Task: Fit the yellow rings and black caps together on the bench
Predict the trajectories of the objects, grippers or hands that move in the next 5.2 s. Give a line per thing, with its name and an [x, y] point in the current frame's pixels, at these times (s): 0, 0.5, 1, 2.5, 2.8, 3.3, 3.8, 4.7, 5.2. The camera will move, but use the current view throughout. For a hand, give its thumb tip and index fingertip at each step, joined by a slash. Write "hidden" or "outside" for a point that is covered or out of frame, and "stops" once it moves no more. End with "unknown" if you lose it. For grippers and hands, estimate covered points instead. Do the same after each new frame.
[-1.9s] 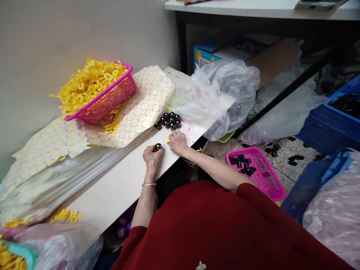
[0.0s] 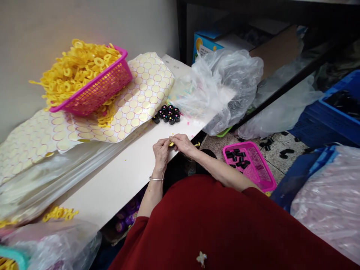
yellow plastic ring: [172, 144] [172, 143] [172, 144] [197, 156] [194, 155] [195, 154] [190, 153] hidden hidden
left hand: [170, 139]/[171, 140] [170, 138]/[171, 141] [179, 148]/[174, 144] [200, 160]/[200, 157] [197, 162]/[196, 154] [196, 157]/[197, 156] [184, 153]/[186, 147] [84, 49]/[65, 46] [111, 61]/[102, 52]
right hand: [169, 136]/[170, 142] [169, 137]/[170, 141] [174, 136]/[174, 143] [194, 159]/[191, 152] [192, 163]/[187, 151] [190, 157]/[187, 151] [186, 155]/[186, 148] [188, 144]/[186, 143] [189, 145]/[185, 144]

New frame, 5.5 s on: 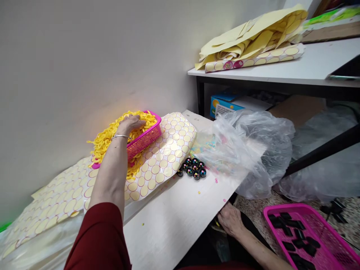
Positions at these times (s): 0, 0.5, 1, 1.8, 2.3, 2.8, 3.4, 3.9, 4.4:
handful of yellow rings: hidden hidden [113, 112] [189, 186] [183, 193] stops
black cap: hidden hidden hidden hidden [209, 179] [198, 218] stops
yellow plastic ring: hidden hidden hidden hidden hidden hidden [195, 188] [210, 227] [208, 225]
right hand: [220, 208]/[215, 207] [218, 206]/[215, 205] [216, 207]/[216, 205] [212, 185]/[208, 175] [206, 177]/[203, 168] [201, 216]/[192, 203] [201, 191]/[195, 188] [219, 232]/[212, 221] [206, 233]/[202, 222]

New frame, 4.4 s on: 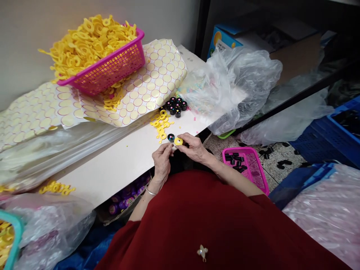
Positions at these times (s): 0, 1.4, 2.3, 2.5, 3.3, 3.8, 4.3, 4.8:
yellow plastic ring: [178, 141] [171, 135] [174, 140] [173, 141] [173, 137] stops
left hand: [172, 145]/[172, 145] [169, 136]/[170, 135] [171, 134]/[172, 136] [170, 133]/[171, 137] [170, 132]/[169, 137] [172, 132]/[170, 138] [172, 131]/[173, 137] [180, 143]/[175, 135]
right hand: [176, 145]/[174, 140] [169, 137]/[167, 136] [170, 131]/[170, 136] [169, 132]/[171, 137] [169, 131]/[171, 135] [169, 141]/[173, 136] [176, 146]/[177, 133] [180, 142]/[181, 141]

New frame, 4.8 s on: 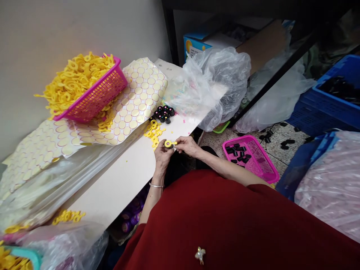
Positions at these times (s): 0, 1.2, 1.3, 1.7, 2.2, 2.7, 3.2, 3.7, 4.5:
yellow plastic ring: [168, 143] [205, 159] [203, 159] [204, 160] hidden hidden hidden hidden hidden
left hand: [174, 148]/[169, 141] [206, 160]/[210, 158] [204, 160]/[207, 157] [203, 163]/[206, 158] [160, 150]/[160, 147] [148, 130]/[150, 129] [168, 121]/[167, 122] [170, 118]/[165, 121] [171, 143]/[168, 144]
right hand: [174, 147]/[175, 145] [204, 158]/[204, 151] [202, 160]/[199, 151] [200, 162]/[198, 153] [192, 139]/[191, 135] [191, 138]/[188, 136] [191, 137]/[189, 135] [187, 134]/[187, 134] [168, 130]/[162, 129]

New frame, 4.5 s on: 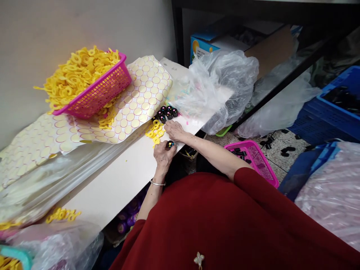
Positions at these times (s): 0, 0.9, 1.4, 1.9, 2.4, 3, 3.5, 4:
yellow plastic ring: hidden [168, 140] [172, 145] [171, 143] [171, 144] [172, 142] stops
left hand: [173, 145]/[170, 146] [164, 139]/[163, 137] [166, 146]/[167, 146] [167, 141]/[169, 141] unknown
right hand: [170, 131]/[164, 129] [172, 140]/[174, 143] [172, 149]/[171, 147] [172, 146]/[170, 144] [168, 138]/[171, 144] [169, 138]/[170, 141] [191, 135]/[188, 135] [172, 147]/[171, 145]

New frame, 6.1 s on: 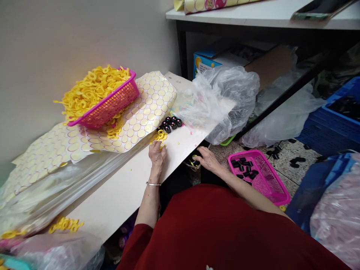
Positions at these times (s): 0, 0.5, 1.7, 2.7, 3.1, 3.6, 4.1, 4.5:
yellow plastic ring: hidden hidden hidden [175, 144] [177, 160] [173, 150] stops
left hand: [163, 145]/[164, 143] [170, 129]/[167, 130] [175, 155]/[173, 152] [168, 150]/[167, 150] [174, 161]/[172, 158] [168, 151]/[166, 150] [171, 148]/[171, 148] [171, 148]/[173, 148]
right hand: [194, 156]/[195, 152] [197, 158]/[198, 155] [169, 134]/[166, 134] [176, 146]/[176, 149] [176, 164]/[174, 158] [172, 154]/[173, 150] [172, 153]/[173, 150] [172, 147]/[171, 147]

